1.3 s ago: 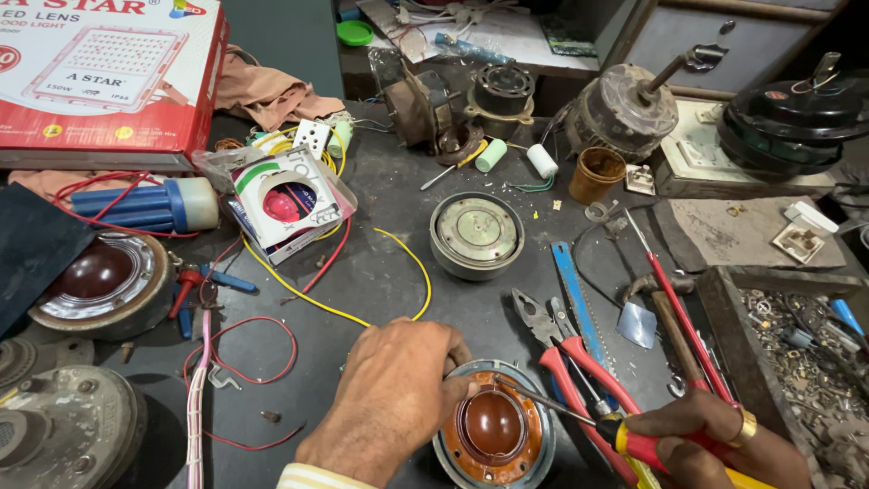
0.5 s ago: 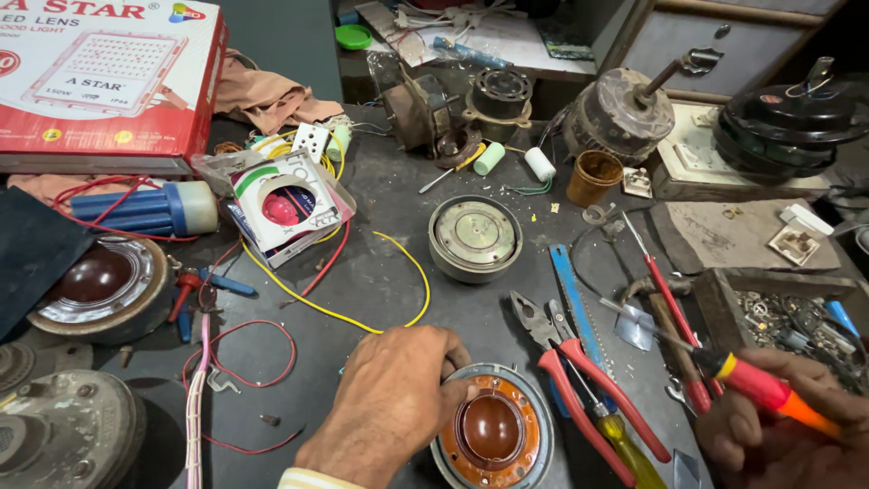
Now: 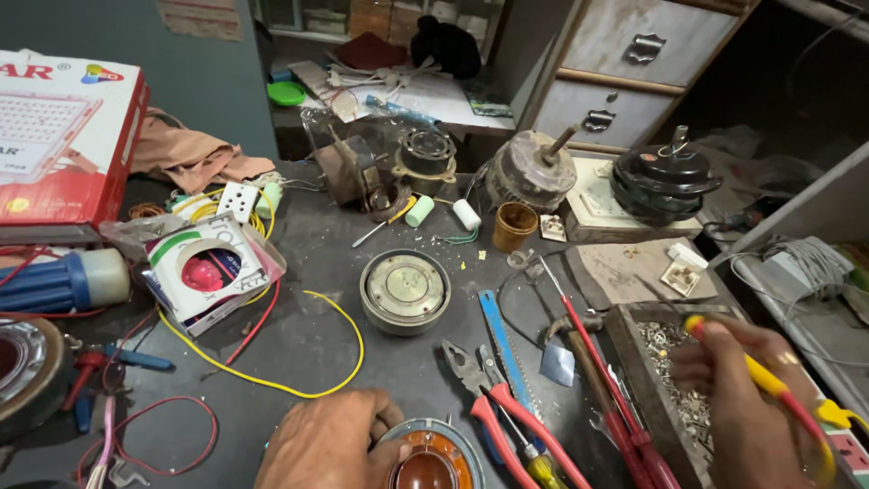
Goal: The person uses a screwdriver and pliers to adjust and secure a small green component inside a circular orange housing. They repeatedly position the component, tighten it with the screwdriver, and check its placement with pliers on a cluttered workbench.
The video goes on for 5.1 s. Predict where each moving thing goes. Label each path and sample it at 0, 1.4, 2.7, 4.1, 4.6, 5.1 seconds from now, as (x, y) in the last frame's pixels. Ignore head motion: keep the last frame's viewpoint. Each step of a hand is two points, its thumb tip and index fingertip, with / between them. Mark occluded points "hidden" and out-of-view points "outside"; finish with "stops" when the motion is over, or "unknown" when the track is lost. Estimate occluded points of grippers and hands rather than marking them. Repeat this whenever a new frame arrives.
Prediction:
red and yellow soldering iron: (726, 348) (685, 331) (750, 387) (656, 419) (625, 454) (615, 453)
left hand: (406, 454)/(390, 423) (410, 431)/(397, 403) (418, 432)/(401, 408) (413, 435)/(397, 415) (416, 452)/(401, 409) (417, 447)/(401, 409)
right hand: (708, 323)/(696, 324) (662, 313)/(670, 299) (750, 362)/(748, 385) (665, 425)/(664, 400) (646, 455)/(625, 433) (615, 453)/(614, 431)

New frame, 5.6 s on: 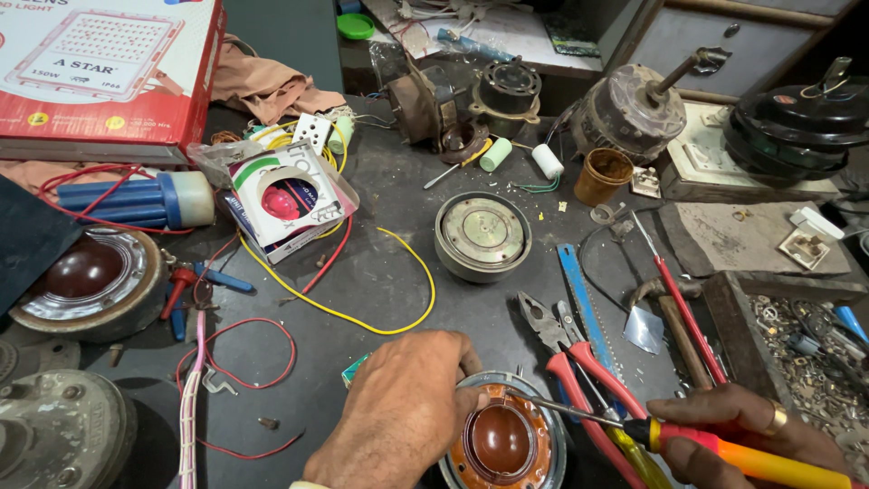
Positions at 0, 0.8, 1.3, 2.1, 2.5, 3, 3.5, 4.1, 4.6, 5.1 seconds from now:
red and yellow soldering iron: (679, 439) (668, 446) (667, 448) (661, 445) (661, 445) (662, 442) (794, 408) (713, 359) (705, 350) (717, 350)
round speaker driver with orange diaphragm: (501, 437) (501, 437) (501, 437) (501, 437) (501, 437) (501, 437) (501, 437) (496, 430) (490, 425) (483, 429)
left hand: (487, 405)/(465, 366) (486, 409)/(465, 371) (483, 408)/(465, 371) (484, 409)/(461, 376) (486, 407)/(464, 371) (480, 406)/(461, 369) (481, 408)/(461, 376) (472, 396)/(447, 372) (482, 395)/(455, 349) (462, 410)/(420, 351)
right hand: (676, 434)/(679, 418) (669, 442)/(668, 427) (669, 446)/(672, 433) (661, 446)/(655, 427) (659, 446)/(660, 428) (662, 438)/(663, 426) (839, 423)/(801, 373) (736, 362)/(727, 340) (714, 359)/(720, 333) (716, 361)/(724, 334)

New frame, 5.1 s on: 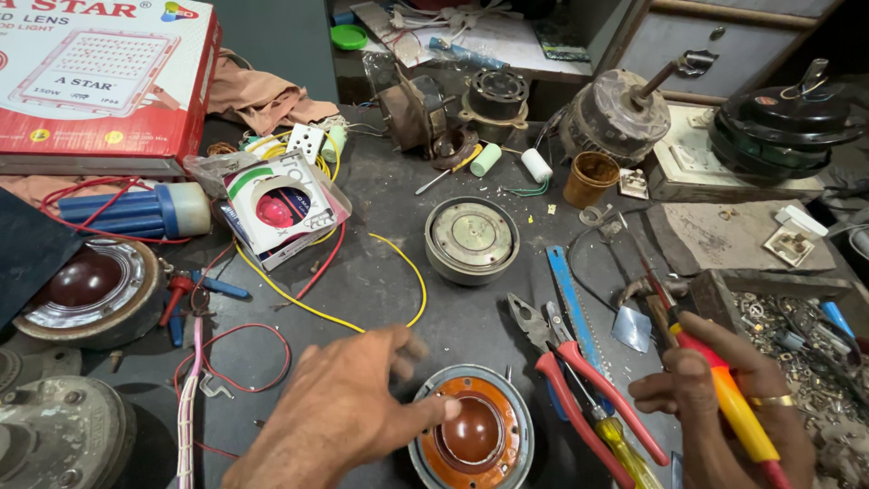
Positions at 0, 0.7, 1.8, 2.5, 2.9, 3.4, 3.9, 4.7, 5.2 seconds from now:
red and yellow soldering iron: (693, 346) (543, 406) (545, 422) (584, 383) (573, 387) (566, 391) (578, 387) (844, 305) (770, 313)
left hand: (448, 411)/(408, 356) (457, 437)/(447, 360) (452, 435)/(433, 373) (463, 449)/(417, 388) (494, 430)/(457, 381) (491, 433)/(454, 384) (489, 426)/(451, 374) (485, 433)/(459, 366) (478, 437)/(460, 365)
right hand: (691, 356)/(700, 330) (511, 437)/(522, 398) (549, 469)/(533, 430) (557, 423)/(580, 428) (542, 427)/(575, 369) (555, 437)/(559, 379) (542, 434)/(570, 377) outside/(824, 289) (727, 340)/(709, 327)

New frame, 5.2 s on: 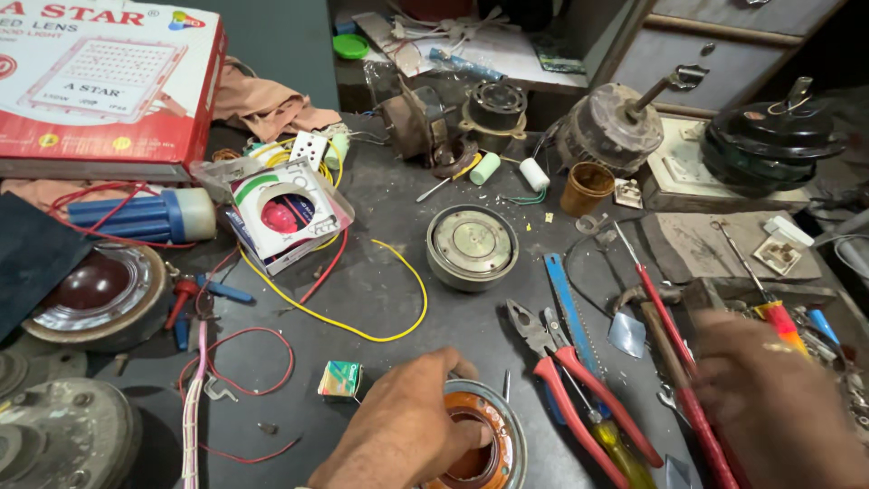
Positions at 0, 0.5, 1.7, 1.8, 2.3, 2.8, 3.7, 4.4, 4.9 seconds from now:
red-handled pliers: (553, 359) (553, 359) (553, 359) (553, 359) (553, 359) (553, 359) (555, 360) (572, 441) (572, 470)
left hand: (482, 442)/(464, 371) (467, 443)/(462, 390) (495, 447)/(480, 420) (497, 449)/(479, 416) (486, 439)/(479, 426) stops
right hand: (724, 352)/(706, 339) (518, 456)/(504, 431) (522, 440)/(516, 421) (519, 442)/(512, 425) (523, 433)/(515, 416) (524, 442)/(515, 429) (565, 448)/(594, 366) (579, 449)/(579, 430) (592, 479)/(594, 455)

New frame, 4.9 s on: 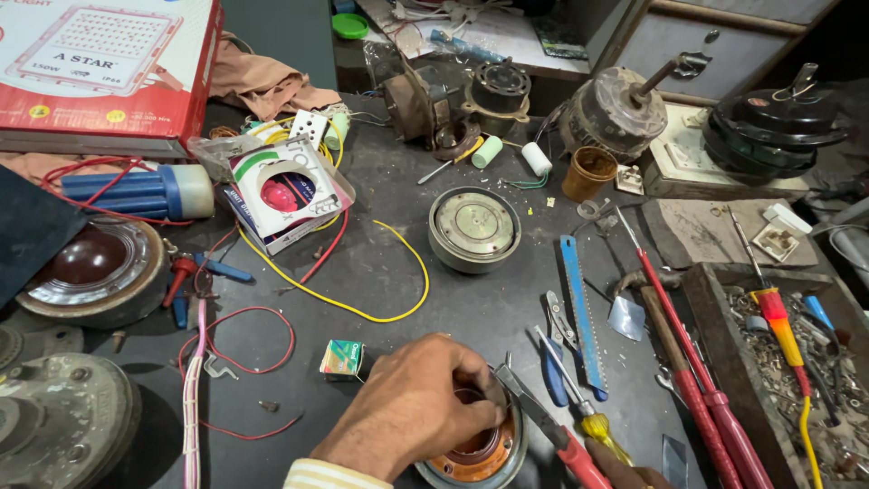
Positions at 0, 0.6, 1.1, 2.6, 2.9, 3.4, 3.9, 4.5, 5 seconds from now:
left hand: (493, 417)/(481, 400) (486, 428)/(466, 372) (468, 413)/(459, 356) (464, 419)/(458, 362) (466, 416)/(458, 358) (467, 419)/(457, 356) (461, 422)/(464, 358) stops
right hand: (585, 455)/(587, 432) (605, 442)/(608, 418) (607, 432)/(604, 431) (573, 464)/(600, 433) (567, 462)/(603, 432) (557, 454)/(604, 437) (557, 454)/(602, 433) (557, 465)/(591, 435) (571, 449)/(601, 419)

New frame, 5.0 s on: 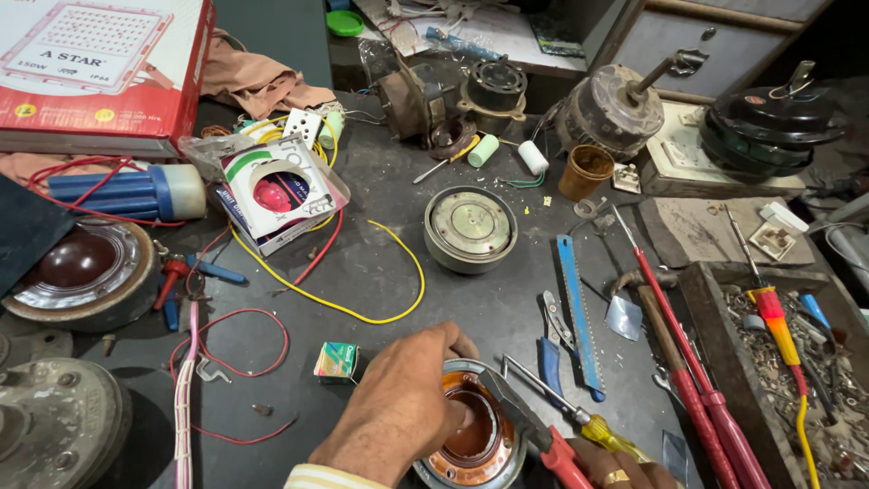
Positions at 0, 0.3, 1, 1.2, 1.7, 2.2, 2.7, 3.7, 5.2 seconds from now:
round speaker driver with orange diaphragm: (466, 425) (466, 425) (467, 427) (468, 430) (466, 429) (466, 427) (513, 427) hidden (421, 384)
red-handled pliers: (550, 448) (581, 433) (603, 373) stops
blue-handled cutters: (196, 269) (196, 269) (196, 269) (196, 269) (196, 269) (196, 269) (196, 269) (196, 269) (549, 364)
left hand: (463, 422)/(460, 360) (463, 424)/(457, 361) (459, 424)/(459, 359) (461, 425)/(459, 360) (458, 426)/(456, 359) (458, 425)/(458, 362) (505, 427)/(503, 369) (484, 382)/(475, 345) (418, 376)/(412, 313)
right hand: (569, 448)/(598, 417) (568, 436)/(594, 406) (597, 404)/(613, 370) (534, 421)/(519, 393) (517, 421)/(510, 404) (516, 407)/(515, 403) (565, 427)/(560, 417) (280, 267)/(300, 251) (546, 417)/(585, 361)

